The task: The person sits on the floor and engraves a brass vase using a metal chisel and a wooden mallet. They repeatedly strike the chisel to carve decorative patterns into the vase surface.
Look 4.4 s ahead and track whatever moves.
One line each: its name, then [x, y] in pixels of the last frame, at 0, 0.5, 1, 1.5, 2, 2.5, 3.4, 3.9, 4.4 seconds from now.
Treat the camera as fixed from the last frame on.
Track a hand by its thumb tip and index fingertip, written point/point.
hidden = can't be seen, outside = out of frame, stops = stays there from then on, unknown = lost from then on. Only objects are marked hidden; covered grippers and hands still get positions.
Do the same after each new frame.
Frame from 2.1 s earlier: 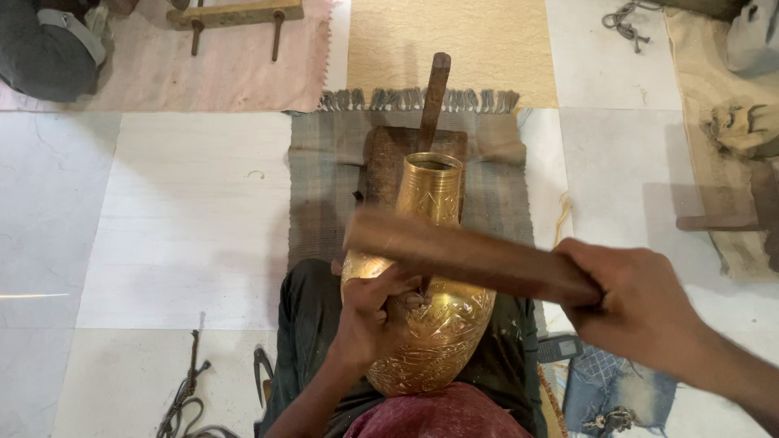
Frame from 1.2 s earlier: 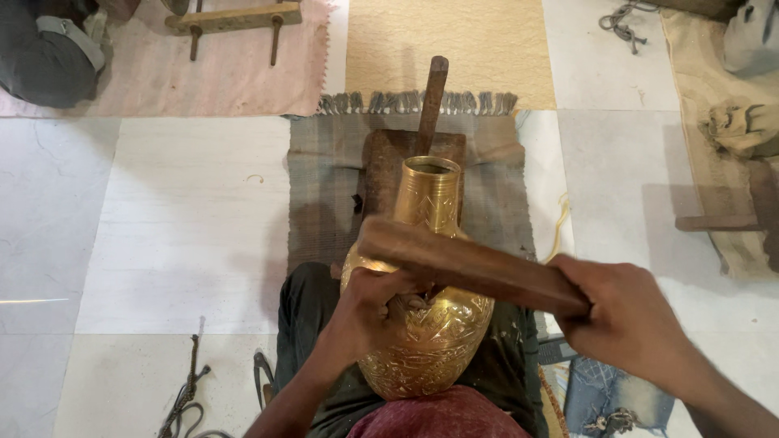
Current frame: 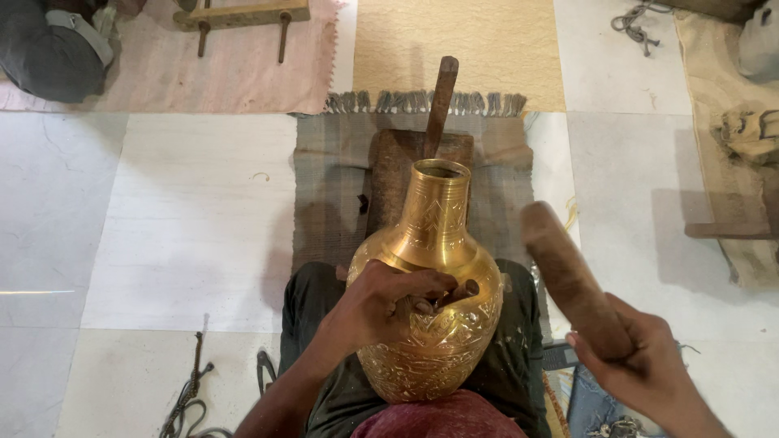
wooden mallet stick: [577, 283] [553, 306] [636, 247] [538, 328] [495, 297] [307, 334] [294, 309] [261, 308] [311, 319]
metal chisel: [455, 296] [459, 296] [459, 286] [354, 299] [350, 333] [352, 334] [356, 335] [365, 335] hidden
left hand: [420, 309]/[449, 284] [417, 292]/[455, 282] [418, 296]/[448, 275] [367, 328]/[351, 288] [361, 337]/[358, 327] [357, 353]/[344, 324] [357, 346]/[337, 319] [363, 353]/[353, 320] [363, 353]/[349, 318]
right hand: [576, 347]/[580, 328] [587, 364]/[589, 339] [591, 328]/[612, 325] [502, 378]/[511, 367] [481, 394]/[503, 368] [432, 376]/[411, 334] [450, 369]/[431, 325] [406, 359]/[390, 300] [449, 357]/[423, 304]

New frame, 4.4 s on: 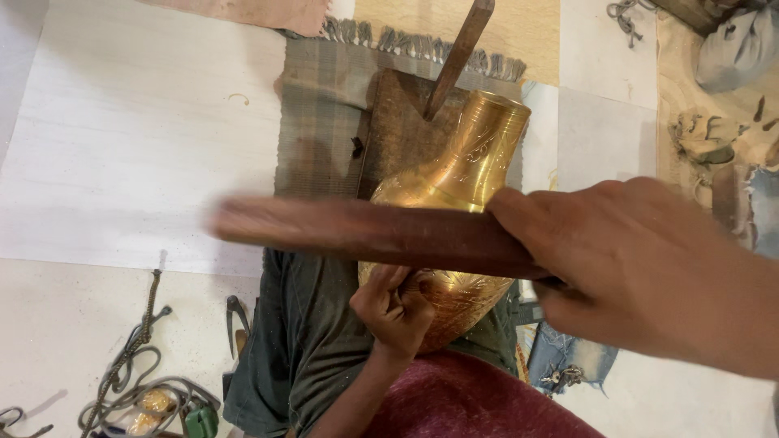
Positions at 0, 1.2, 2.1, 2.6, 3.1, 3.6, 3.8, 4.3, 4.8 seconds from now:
wooden mallet stick: [383, 235] [395, 228] [422, 248] [388, 242] [448, 240] [571, 272] [550, 281] [653, 391] [639, 389]
metal chisel: hidden hidden hidden hidden [378, 255] [441, 259] [453, 282] [466, 298] [464, 291]
left hand: [406, 286]/[401, 245] [405, 278]/[413, 246] [419, 286]/[428, 252] [423, 286]/[435, 261] [405, 265]/[401, 252] [412, 281]/[449, 246] [428, 279]/[467, 270] [423, 274]/[471, 289] [420, 269]/[469, 276]
right hand: [568, 274]/[524, 223] [579, 285]/[553, 241] [581, 283]/[550, 242] [564, 294]/[520, 226] [552, 312]/[537, 277] [516, 347]/[530, 333] [510, 356]/[522, 343] [546, 350]/[556, 350] [566, 340]/[568, 358]

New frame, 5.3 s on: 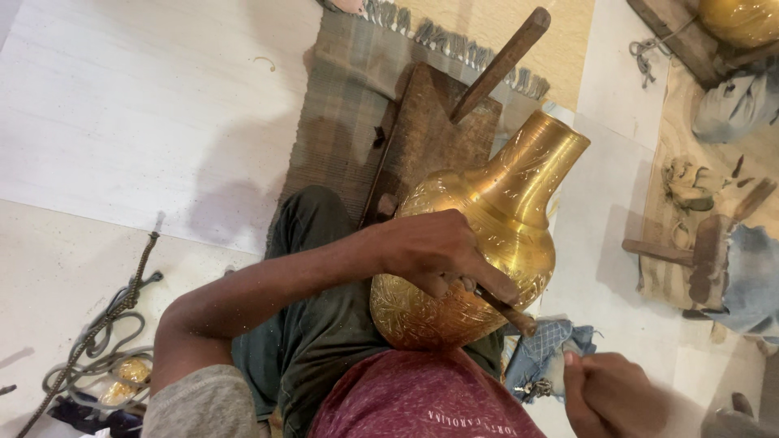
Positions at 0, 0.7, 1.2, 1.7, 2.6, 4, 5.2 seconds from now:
wooden mallet stick: [627, 402] [664, 407] [649, 405] [580, 348] [573, 362] [529, 215] [458, 195]
metal chisel: [505, 310] [503, 308] [500, 306] [490, 294] [487, 293] [443, 249] [458, 243]
left hand: [458, 281]/[516, 297] [460, 278]/[511, 294] [459, 273]/[509, 291] [441, 275]/[492, 275] [446, 269]/[492, 269] [447, 253]/[452, 241] [455, 247]/[477, 242]
right hand: [578, 362]/[580, 377] [588, 367]/[589, 376] [570, 363]/[577, 374] [598, 357]/[615, 348] [611, 355]/[624, 334] [585, 317]/[574, 279] [588, 283]/[555, 246]

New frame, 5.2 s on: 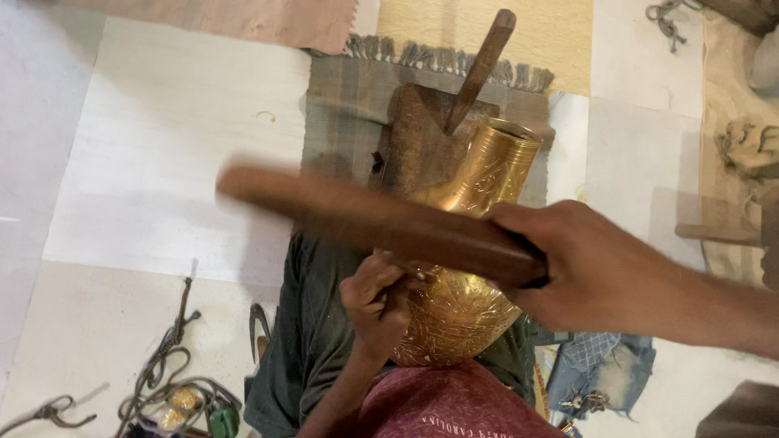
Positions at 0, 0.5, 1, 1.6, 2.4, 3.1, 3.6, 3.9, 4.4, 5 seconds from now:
wooden mallet stick: [383, 223] [452, 253] [456, 231] [551, 291] [511, 288] [602, 335] [569, 379] [610, 410] [672, 437] [680, 419]
metal chisel: [404, 265] [424, 281] [408, 262] [464, 295] [441, 296] [487, 317] [482, 332] [483, 334] [487, 331] [482, 326]
left hand: [405, 268]/[419, 263] [422, 265]/[442, 270] [410, 269]/[422, 268] [436, 304]/[459, 282] [422, 296]/[448, 292] [442, 300]/[492, 308] [441, 302]/[494, 331] [431, 305]/[489, 327] [439, 299]/[493, 320] [431, 306]/[487, 316]
right hand: [520, 296]/[490, 259] [590, 306]/[567, 274] [576, 317]/[560, 282] [552, 385]/[568, 358] [571, 356]/[583, 328] [532, 397]/[553, 379] [538, 395]/[560, 385] [540, 392]/[558, 383] [546, 391]/[562, 386] [562, 379]/[578, 384]

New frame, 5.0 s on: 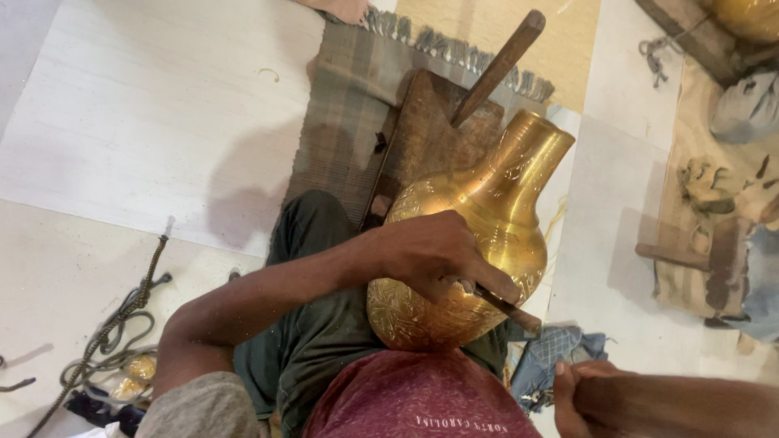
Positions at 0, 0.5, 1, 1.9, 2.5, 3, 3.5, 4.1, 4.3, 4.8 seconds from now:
wooden mallet stick: [676, 408] [680, 397] [564, 325] [690, 387] [595, 332] [664, 332] [695, 366] [663, 317] [635, 304] [693, 320]
metal chisel: [509, 309] [514, 308] [497, 296] [514, 301] [513, 293] [509, 292] [510, 290] [509, 286] [503, 280] [504, 280]
left hand: [452, 287]/[521, 299] [456, 281]/[531, 297] [454, 270]/[519, 290] [462, 280]/[520, 285] [461, 274]/[520, 277] [454, 282]/[513, 272] [458, 282]/[513, 269] [448, 280]/[506, 269] [449, 288]/[498, 263] [450, 294]/[498, 260]
right hand: [565, 368]/[581, 373] [568, 368]/[584, 364] [573, 359]/[591, 357] [587, 352]/[602, 362] [578, 358]/[602, 344] [584, 363]/[599, 345] [592, 332]/[618, 328] [582, 341]/[594, 332] [582, 338]/[599, 327] [591, 326]/[609, 321]

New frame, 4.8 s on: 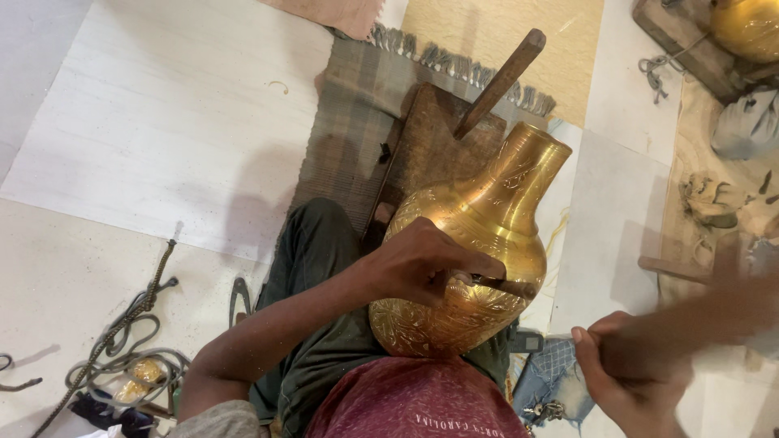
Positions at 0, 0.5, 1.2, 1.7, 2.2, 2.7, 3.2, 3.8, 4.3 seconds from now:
wooden mallet stick: [688, 326] [612, 306] [590, 251] [567, 261] [539, 263] [526, 253] [515, 229] [509, 210] [545, 147]
metal chisel: [504, 285] [502, 288] [474, 241] [501, 264] [485, 265] [473, 261] [477, 254] [477, 249] [476, 241]
left hand: [451, 299]/[497, 265] [450, 290]/[497, 267] [457, 255]/[480, 230] [455, 258]/[502, 250] [451, 262]/[490, 255] [457, 266]/[482, 251] [450, 263]/[484, 231] [443, 260]/[472, 236] [449, 257]/[471, 237]
right hand: [589, 331]/[606, 327] [581, 340]/[596, 323] [548, 335]/[559, 305] [569, 350]/[590, 315] [591, 335]/[600, 298] [608, 332]/[610, 300] [617, 318]/[613, 279] [606, 299]/[602, 261] [592, 270]/[608, 241]

